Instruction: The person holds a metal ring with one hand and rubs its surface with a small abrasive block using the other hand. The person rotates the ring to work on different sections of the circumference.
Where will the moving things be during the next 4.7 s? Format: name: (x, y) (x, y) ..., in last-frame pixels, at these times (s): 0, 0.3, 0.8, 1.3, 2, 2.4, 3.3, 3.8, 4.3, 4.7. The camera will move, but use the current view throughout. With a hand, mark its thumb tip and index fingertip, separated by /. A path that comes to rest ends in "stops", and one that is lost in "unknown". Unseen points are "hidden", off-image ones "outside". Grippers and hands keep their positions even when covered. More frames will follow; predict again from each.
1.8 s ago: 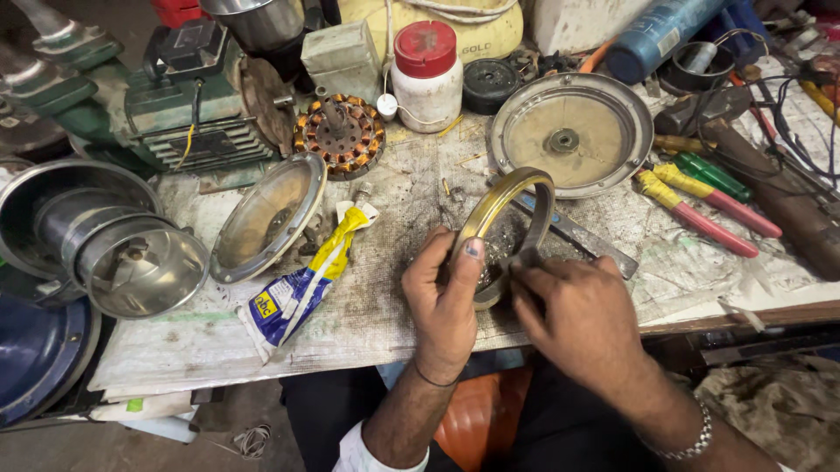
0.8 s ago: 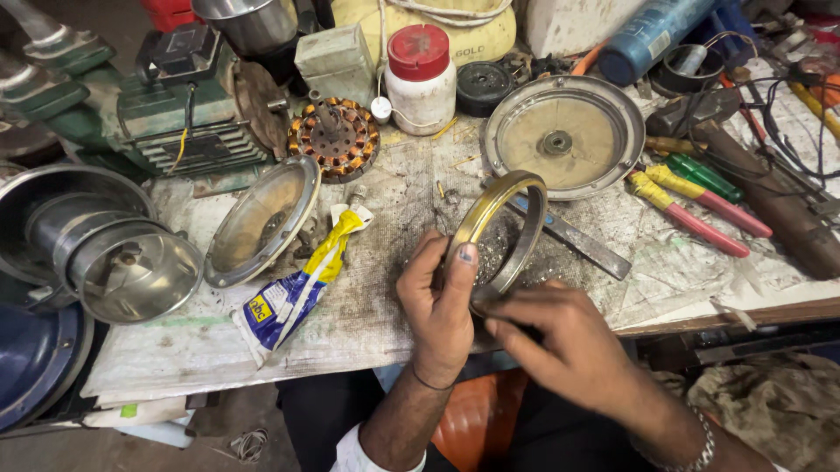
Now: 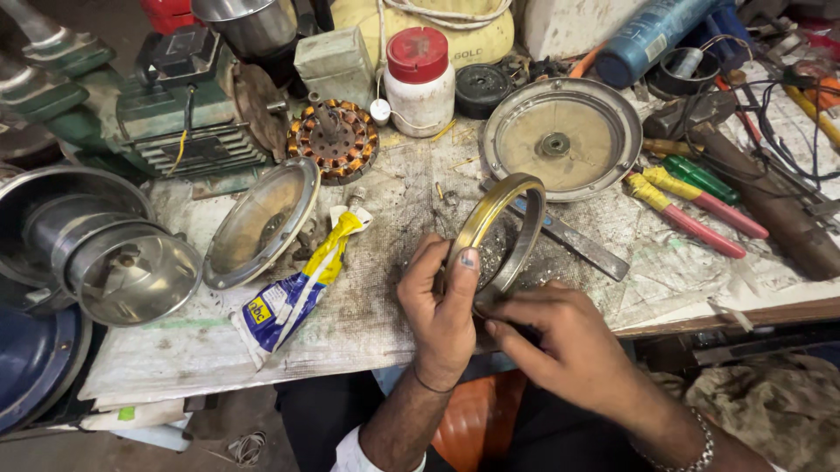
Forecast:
dark grey abrasive block: (505, 319) (511, 317) (504, 312) (517, 307) (523, 302) (502, 300) (509, 317) (508, 335) (502, 302) (508, 316)
left hand: (470, 254)/(466, 274) (473, 254)/(466, 275) (475, 254)/(467, 279) (474, 251)/(462, 277) (474, 254)/(464, 275) (464, 252)/(461, 236) (469, 252)/(465, 249) stops
right hand: (499, 329)/(492, 317) (500, 331)/(489, 311) (497, 327)/(489, 304) (505, 323)/(500, 314) (508, 314)/(507, 300) (497, 329)/(491, 300) (497, 333)/(490, 321) (495, 341)/(485, 320) (497, 323)/(499, 303) (501, 335)/(496, 316)

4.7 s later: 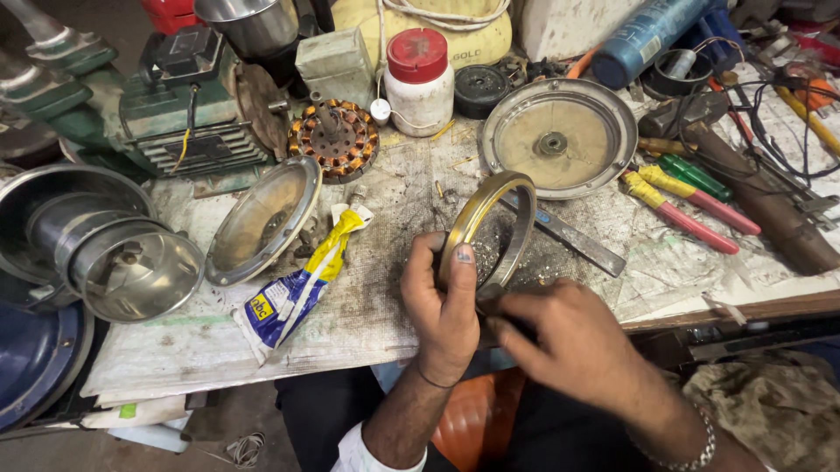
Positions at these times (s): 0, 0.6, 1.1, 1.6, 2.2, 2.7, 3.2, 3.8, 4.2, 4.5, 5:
gold-rimmed metal ring: (488, 240) (487, 238) (487, 241) (487, 241) (486, 242) (486, 241) (487, 240) (485, 240) (469, 243) stops
dark grey abrasive block: (507, 313) (500, 290) (501, 292) (503, 294) (503, 293) (500, 297) (498, 303) (500, 329) (502, 286) (493, 316) (490, 306)
left hand: (465, 250)/(462, 252) (463, 251)/(463, 253) (462, 252)/(462, 253) (462, 253)/(461, 256) (463, 254)/(460, 254) (457, 255)/(455, 253) (463, 255)/(461, 253) (456, 252)/(455, 255) (424, 229)/(441, 251) (422, 229)/(440, 253) (422, 226)/(435, 255)
right hand: (500, 332)/(495, 313) (498, 320)/(490, 294) (498, 322)/(495, 299) (500, 316)/(495, 301) (498, 320)/(495, 299) (498, 320)/(490, 297) (502, 318)/(494, 306) (495, 332)/(493, 324) (499, 313)/(501, 286) (492, 340)/(484, 329) (496, 323)/(486, 309)

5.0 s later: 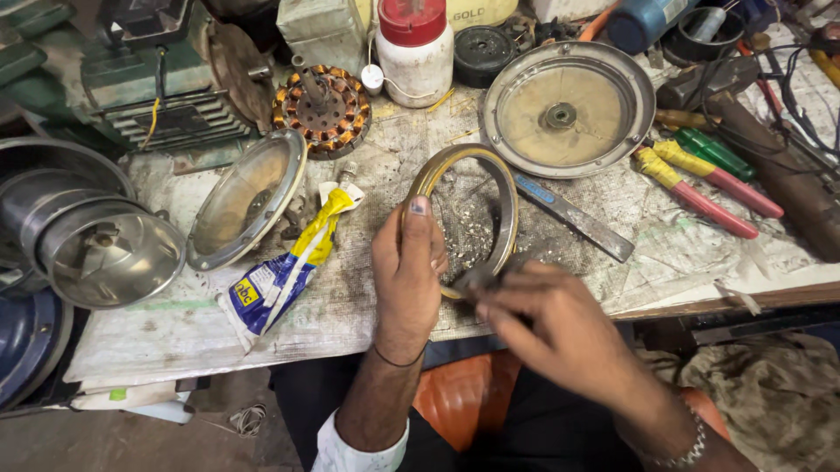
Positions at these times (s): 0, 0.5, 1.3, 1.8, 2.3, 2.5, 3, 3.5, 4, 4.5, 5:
gold-rimmed metal ring: (462, 222) (462, 219) (461, 225) (467, 231) (476, 232) (479, 233) (476, 236) (453, 235) (458, 227) (464, 226) (475, 230)
dark grey abrasive block: (488, 288) (524, 272) (549, 237) (545, 239) (541, 248) (545, 246) (559, 250) (541, 256) (544, 256) (551, 253) (545, 259)
left hand: (418, 205)/(432, 236) (421, 205)/(433, 236) (422, 206)/(431, 235) (442, 224)/(461, 242) (464, 232)/(477, 251) (469, 233)/(482, 248) (460, 230)/(466, 250) (406, 225)/(435, 215) (413, 199)/(441, 185) (418, 198)/(441, 181) (449, 213)/(455, 177)
right hand: (495, 306)/(485, 292) (520, 298)/(518, 267) (537, 270)/(523, 240) (526, 274)/(516, 239) (525, 284)/(516, 244) (523, 281)/(516, 239) (541, 277)/(554, 230) (528, 292)/(522, 254) (543, 293)/(521, 256) (551, 295)/(532, 252) (535, 297)/(525, 259)

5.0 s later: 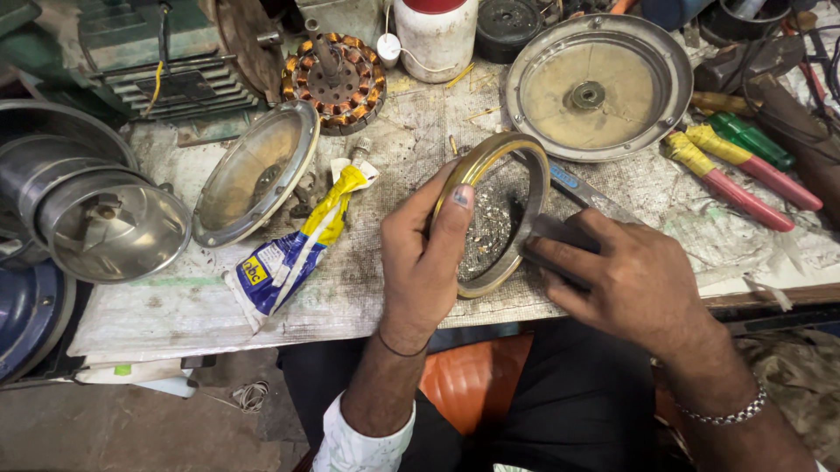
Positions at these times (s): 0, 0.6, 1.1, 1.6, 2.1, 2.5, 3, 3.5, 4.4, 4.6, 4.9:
dark grey abrasive block: (559, 246) (558, 256) (557, 257) (554, 257) (542, 279) (605, 239) (610, 248) (588, 234) (577, 238) (572, 242) (634, 241)
left hand: (466, 196)/(471, 158) (475, 199)/(475, 165) (478, 203)/(471, 169) (482, 206)/(473, 172) (475, 204)/(472, 169) stops
right hand: (547, 285)/(538, 246) (543, 292)/(538, 250) (534, 287)/(534, 251) (539, 291)/(534, 251) (537, 306)/(528, 272) (606, 251)/(598, 213) (617, 235)/(586, 205) (610, 224)/(609, 199) (577, 281)/(562, 234) (569, 286)/(559, 220) (623, 249)/(617, 212)

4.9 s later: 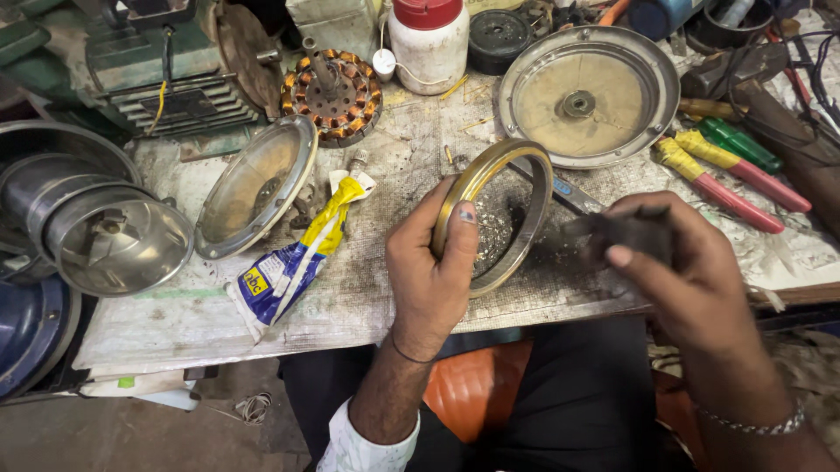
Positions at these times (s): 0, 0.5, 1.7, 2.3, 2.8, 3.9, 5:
gold-rimmed metal ring: (492, 218) (491, 217) (493, 216) (497, 215) (495, 216) (507, 210) (508, 210)
dark grey abrasive block: (630, 245) (621, 249) (558, 259) (555, 266) (558, 266) (546, 270) (555, 259)
left hand: (469, 209)/(467, 176) (467, 211)/(465, 177) (471, 206)/(467, 175) (472, 204)/(465, 175) (469, 208)/(462, 182) (486, 215)/(473, 200) (485, 214)/(476, 197)
right hand: (619, 254)/(613, 217) (630, 239)/(597, 218) (544, 282)/(538, 244) (541, 285)/(534, 255) (544, 279)/(537, 248) (539, 281)/(535, 250) (546, 268)/(539, 238)

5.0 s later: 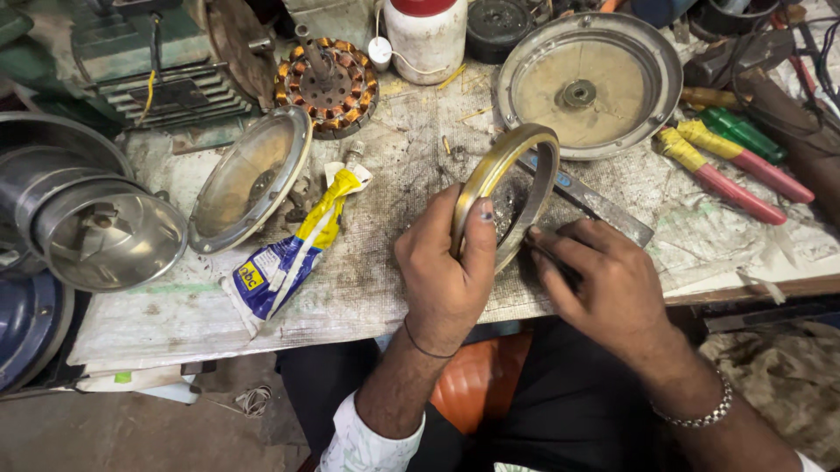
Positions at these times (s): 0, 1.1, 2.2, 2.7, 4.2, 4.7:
dark grey abrasive block: (553, 252) (550, 255) (542, 271) (539, 272) (542, 264) (546, 262)
left hand: (482, 206)/(473, 189) (479, 204)/(471, 189) (478, 201)/(474, 190) (477, 200)/(465, 185) (466, 205)/(457, 196) (465, 201)/(455, 191)
right hand: (544, 261)/(537, 230) (537, 264)/(533, 234) (524, 289)/(513, 261) (525, 279)/(517, 254) (530, 276)/(523, 245) (537, 270)/(528, 240)

